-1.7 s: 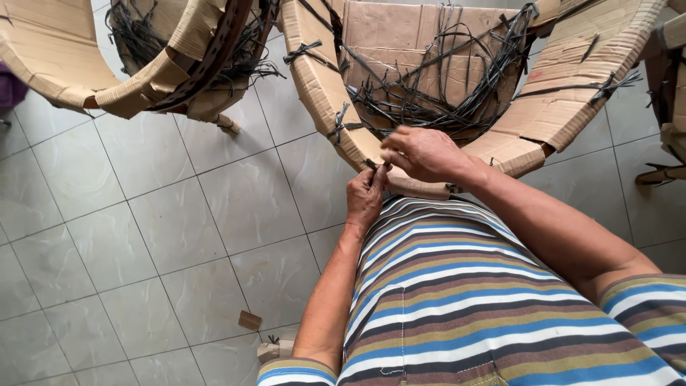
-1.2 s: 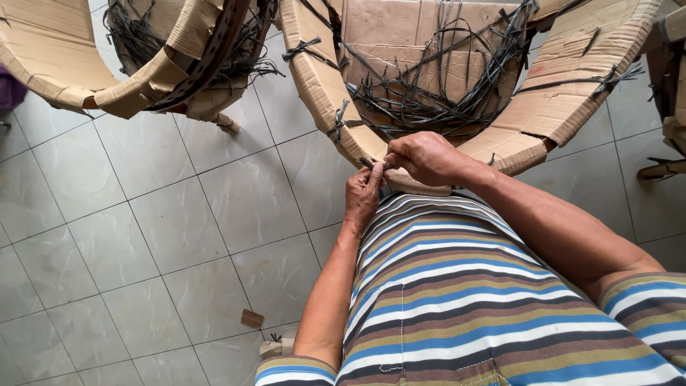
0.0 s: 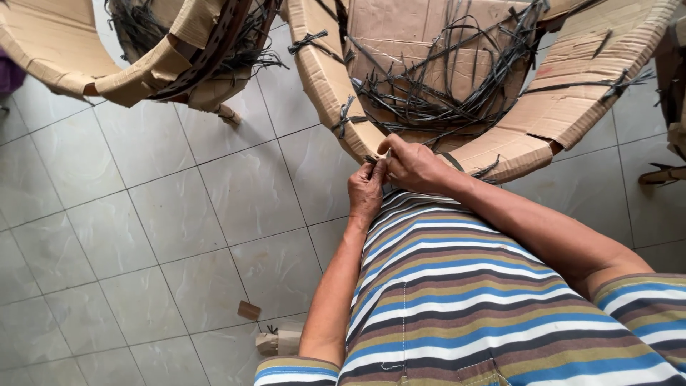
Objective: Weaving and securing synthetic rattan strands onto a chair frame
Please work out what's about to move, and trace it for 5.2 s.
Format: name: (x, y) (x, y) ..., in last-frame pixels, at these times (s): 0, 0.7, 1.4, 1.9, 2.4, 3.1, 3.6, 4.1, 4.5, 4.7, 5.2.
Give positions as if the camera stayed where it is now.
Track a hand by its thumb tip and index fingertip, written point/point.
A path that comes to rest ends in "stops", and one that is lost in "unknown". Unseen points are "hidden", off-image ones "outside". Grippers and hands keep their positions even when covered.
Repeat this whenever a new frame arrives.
left hand: (379, 161)/(384, 168) (379, 156)/(383, 168) (367, 152)/(376, 164) (365, 155)/(362, 147) (392, 173)/(380, 171) (380, 158)/(394, 175) (382, 162)/(387, 178) (382, 161)/(388, 175) (377, 168)/(382, 183) (375, 171)/(380, 186) (369, 170)/(377, 185)
right hand: (387, 163)/(382, 152) (397, 158)/(394, 152) (388, 177)/(382, 168) (384, 169)/(387, 168) (382, 162)/(382, 165) (384, 162)/(386, 166) (385, 162)/(388, 166) (385, 163)/(388, 165) (398, 149)/(402, 149) (409, 149)/(414, 152) (417, 150)/(422, 148)

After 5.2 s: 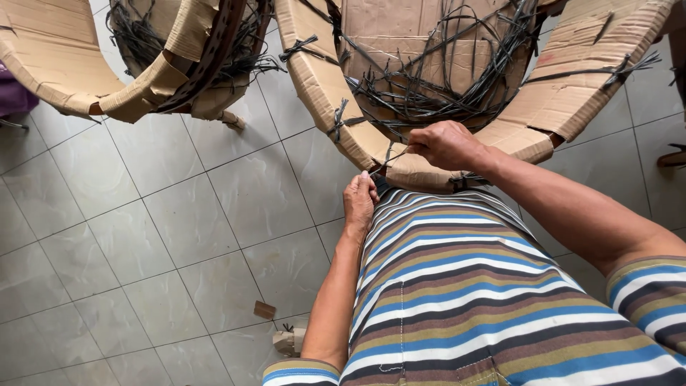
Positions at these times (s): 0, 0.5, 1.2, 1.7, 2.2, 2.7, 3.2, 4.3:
black synthetic rattan tie strand: (386, 162) (385, 162) (376, 156) (369, 153) (369, 154) (371, 148) (371, 152) (379, 164)
left hand: (365, 172)/(374, 186) (372, 166)/(376, 184) (385, 157)/(384, 158) (382, 163)/(383, 164) (380, 152)/(382, 153) (378, 164)/(362, 144) (381, 168)/(366, 146) (375, 171)/(368, 152)
right hand: (411, 150)/(416, 148) (420, 143)/(425, 148) (373, 154)/(380, 157) (378, 148)/(373, 148) (386, 153)/(383, 155) (379, 158)/(380, 154) (381, 158)/(377, 154) (380, 166)/(383, 166)

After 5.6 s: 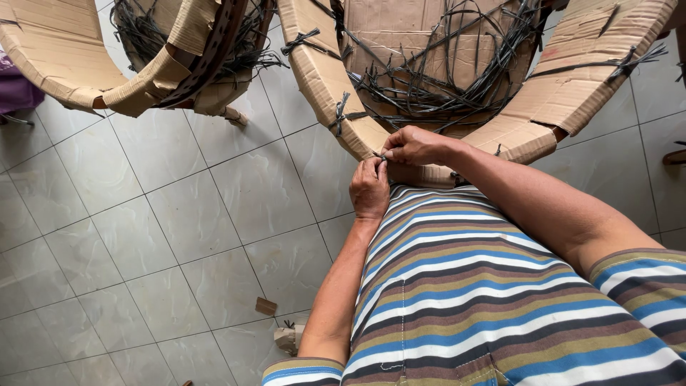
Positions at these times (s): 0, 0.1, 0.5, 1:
left hand: (383, 162)/(381, 163) (383, 162)/(381, 164) (384, 167)/(381, 169) (381, 175)/(379, 178)
right hand: (385, 156)/(386, 160) (385, 156)/(386, 160) (386, 151)/(381, 145) (394, 148)/(387, 147)

